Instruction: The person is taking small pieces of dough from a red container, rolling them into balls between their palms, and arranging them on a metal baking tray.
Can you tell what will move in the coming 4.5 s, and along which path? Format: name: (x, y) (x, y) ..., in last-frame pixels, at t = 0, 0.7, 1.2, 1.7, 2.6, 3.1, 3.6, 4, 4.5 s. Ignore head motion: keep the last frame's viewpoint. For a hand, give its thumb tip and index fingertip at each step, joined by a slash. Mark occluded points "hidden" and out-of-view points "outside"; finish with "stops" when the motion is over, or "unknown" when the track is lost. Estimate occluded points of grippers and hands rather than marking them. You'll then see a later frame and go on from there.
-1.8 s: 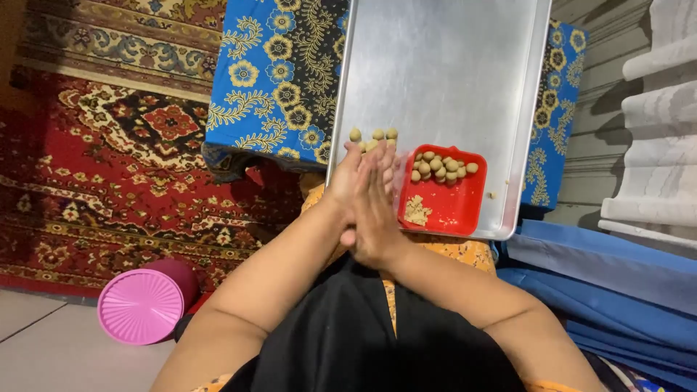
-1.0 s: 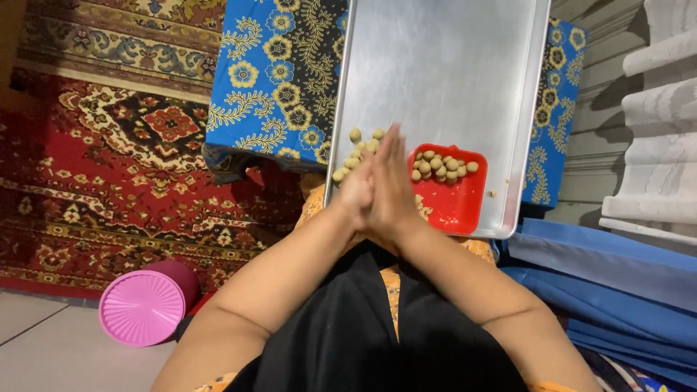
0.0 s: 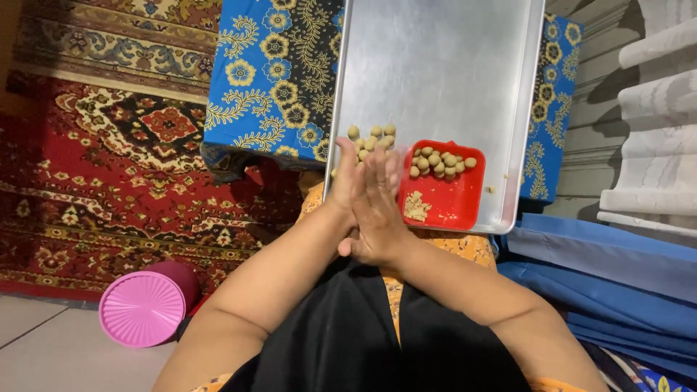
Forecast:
left hand: (332, 141)/(402, 150) (352, 166)/(393, 140) (337, 141)/(401, 137) (366, 127)/(419, 131) (370, 134)/(431, 134) (357, 137)/(397, 134) (348, 129)/(413, 128) (349, 134)/(411, 136) (370, 149)/(426, 130)
right hand: (338, 263)/(355, 170) (337, 247)/(365, 158) (348, 231)/(377, 154) (381, 168)/(425, 112) (369, 154)/(416, 112) (335, 230)/(372, 148) (350, 207)/(390, 142) (358, 209)/(387, 140) (367, 216)/(392, 146)

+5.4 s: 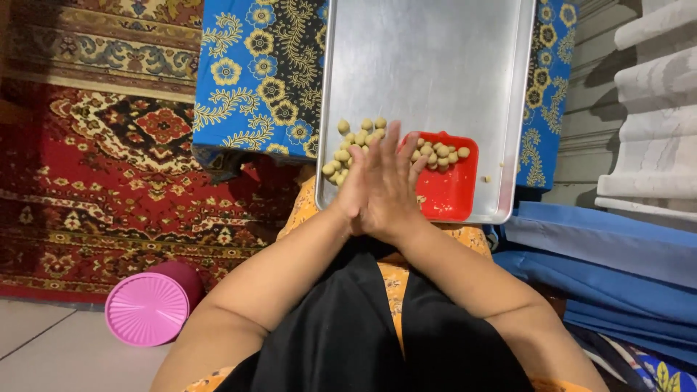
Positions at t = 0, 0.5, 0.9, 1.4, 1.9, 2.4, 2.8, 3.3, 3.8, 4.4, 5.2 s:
left hand: (349, 145)/(397, 122) (344, 139)/(402, 150) (363, 145)/(393, 154) (374, 153)/(383, 152) (341, 130)/(392, 138) (335, 138)/(371, 132) (366, 142)/(404, 135) (334, 138)/(399, 146) (331, 139)/(406, 148) (339, 149)/(385, 136) (382, 185)/(369, 135)
right hand: (365, 181)/(406, 117) (373, 208)/(375, 188) (370, 193)/(363, 194) (390, 183)/(393, 171) (421, 199)/(424, 185) (344, 181)/(366, 132) (358, 156)/(398, 115) (326, 218)/(363, 134) (355, 181)/(386, 125) (344, 180)/(385, 127) (350, 174)/(388, 120)

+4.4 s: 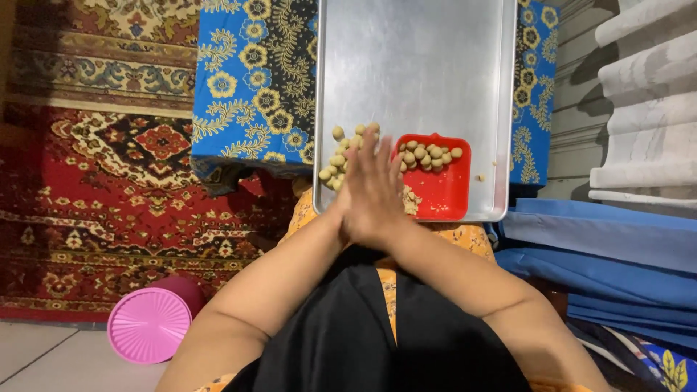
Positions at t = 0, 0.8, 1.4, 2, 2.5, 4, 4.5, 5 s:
small dough ball: hidden hidden (378, 192) hidden hidden hidden (375, 188) (398, 189)
left hand: (335, 153)/(380, 140) (377, 186)/(363, 137) (328, 141)/(404, 153) (331, 145)/(385, 142) (337, 141)/(404, 143) (331, 138)/(404, 140) (326, 143)/(388, 148) (363, 145)/(382, 150)
right hand: (341, 183)/(379, 130) (347, 176)/(382, 122) (365, 175)/(409, 109) (347, 213)/(362, 150) (363, 176)/(391, 129) (358, 183)/(390, 130) (383, 181)/(392, 154) (393, 196)/(392, 182)

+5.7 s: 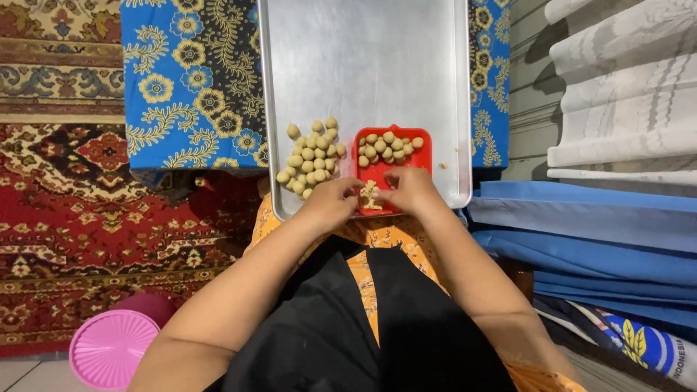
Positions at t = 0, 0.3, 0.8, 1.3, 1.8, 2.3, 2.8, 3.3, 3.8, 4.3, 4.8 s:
small dough piece: hidden hidden (370, 184) (387, 186) (386, 186) (400, 186) (337, 194) (332, 190) (328, 190) (332, 184) hidden
left hand: (356, 201)/(363, 187) (349, 212)/(355, 197) (350, 217)/(354, 201) (355, 217)/(355, 208) (355, 219)/(353, 212) (361, 210)/(360, 195) (323, 147)/(355, 150) (326, 149)/(355, 149) (315, 144)/(354, 145) (328, 147)/(347, 137) (281, 143)/(340, 139)
right hand: (377, 197)/(386, 178) (366, 208)/(364, 179) (371, 188)/(369, 179) (384, 193)/(388, 177) (389, 190)/(389, 185) (405, 191)/(401, 180) (345, 196)/(343, 180) (334, 189)/(334, 178) (332, 196)/(330, 185) (367, 195)/(363, 188) (321, 211)/(307, 142)

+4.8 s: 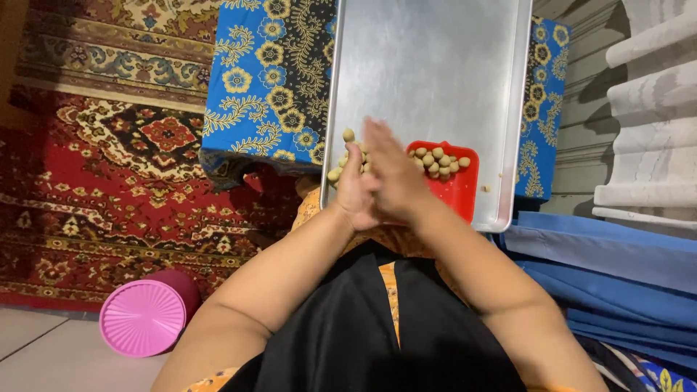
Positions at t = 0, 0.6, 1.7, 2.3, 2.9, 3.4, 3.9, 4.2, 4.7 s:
left hand: (341, 140)/(393, 145) (344, 150)/(378, 143) (362, 140)/(385, 134) (355, 142)/(397, 131) (329, 141)/(401, 144) (352, 155)/(388, 121) (347, 160)/(397, 137) (346, 140)/(394, 127) (359, 147)/(409, 163)
right hand: (374, 206)/(369, 142) (357, 163)/(387, 109) (353, 169)/(374, 121) (354, 166)/(388, 123) (347, 185)/(388, 130) (336, 222)/(370, 141) (350, 170)/(390, 125) (363, 170)/(394, 115) (377, 205)/(380, 188)

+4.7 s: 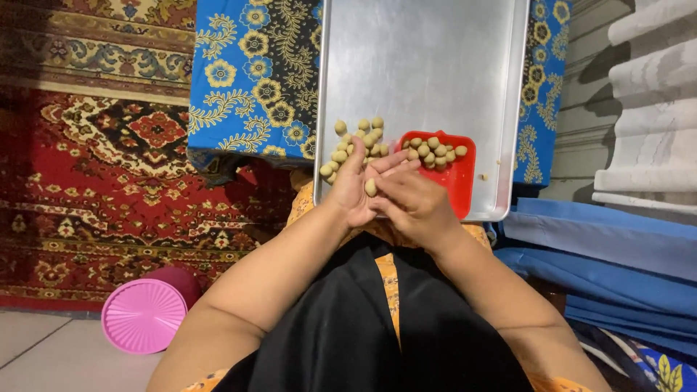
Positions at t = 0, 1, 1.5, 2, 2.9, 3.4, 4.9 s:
left hand: (352, 141)/(404, 155) (366, 140)/(385, 138) (347, 146)/(390, 157) (346, 143)/(375, 131) (337, 144)/(392, 137) (339, 135)/(408, 136) (344, 139)/(409, 139)
right hand: (371, 201)/(374, 184) (424, 202)/(422, 195) (348, 198)/(345, 137) (333, 226)/(354, 150) (365, 163)/(401, 116) (361, 174)/(399, 119) (360, 168)/(404, 119)

